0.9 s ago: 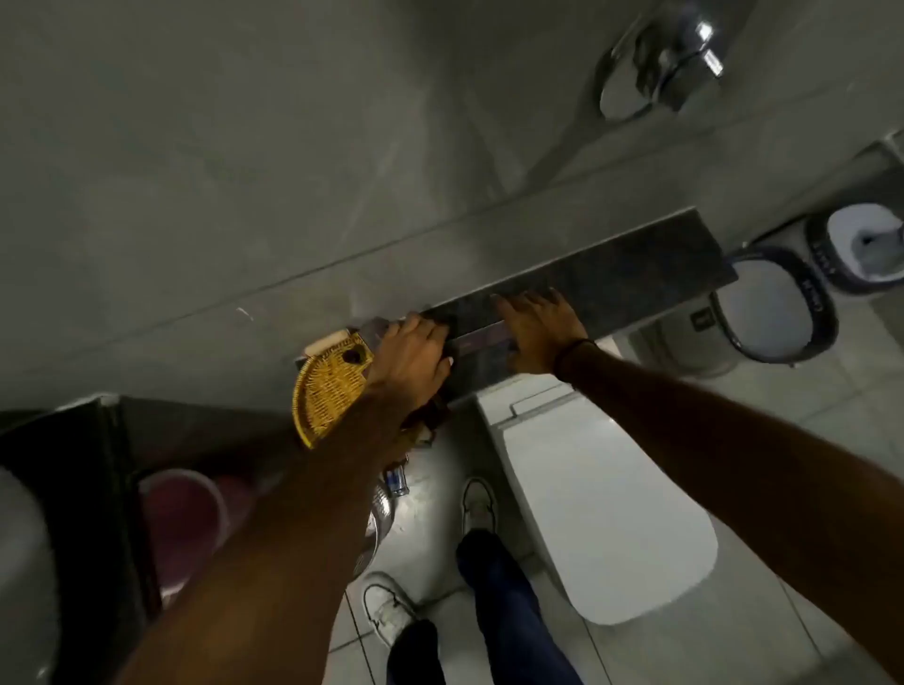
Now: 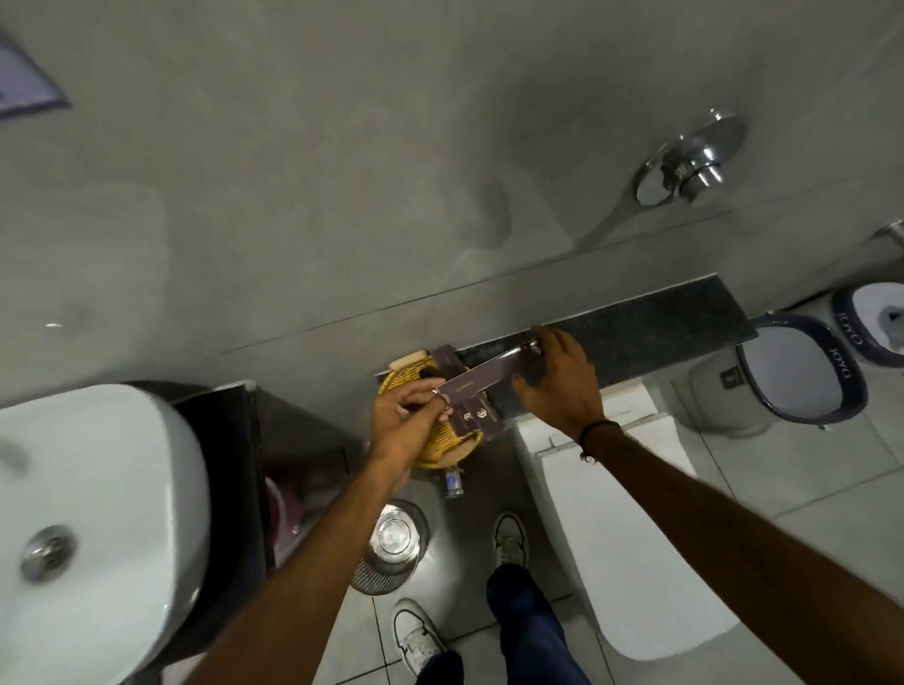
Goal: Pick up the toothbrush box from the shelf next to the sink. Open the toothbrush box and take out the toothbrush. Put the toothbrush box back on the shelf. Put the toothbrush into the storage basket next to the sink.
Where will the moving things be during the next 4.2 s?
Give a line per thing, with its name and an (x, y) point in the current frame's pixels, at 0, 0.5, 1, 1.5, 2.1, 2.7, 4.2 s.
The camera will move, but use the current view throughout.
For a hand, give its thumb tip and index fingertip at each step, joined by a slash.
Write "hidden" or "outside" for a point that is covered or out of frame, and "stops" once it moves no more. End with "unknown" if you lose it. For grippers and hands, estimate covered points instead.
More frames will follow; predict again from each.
long brown toothbrush box: (487, 373) (458, 326) (440, 274) (547, 200) (425, 490) (394, 543) (394, 543)
white toothbrush: hidden hidden hidden (310, 442) (307, 445) (400, 469) (417, 413)
small toothpaste tube with red cap: hidden hidden (333, 454) (300, 497) (300, 499) (356, 497) (415, 431)
left hand: (445, 401)/(445, 382) (356, 452)/(357, 431) (306, 439)/(351, 435) (259, 432)/(283, 468) (253, 439)/(279, 472) (337, 415)/(351, 452) (409, 426)/(405, 408)
right hand: (513, 382)/(529, 337) (409, 383)/(420, 377) (254, 428)/(306, 380) (451, 261)/(476, 235) (353, 567)/(375, 556) (389, 463)/(391, 470) (419, 412)/(427, 410)

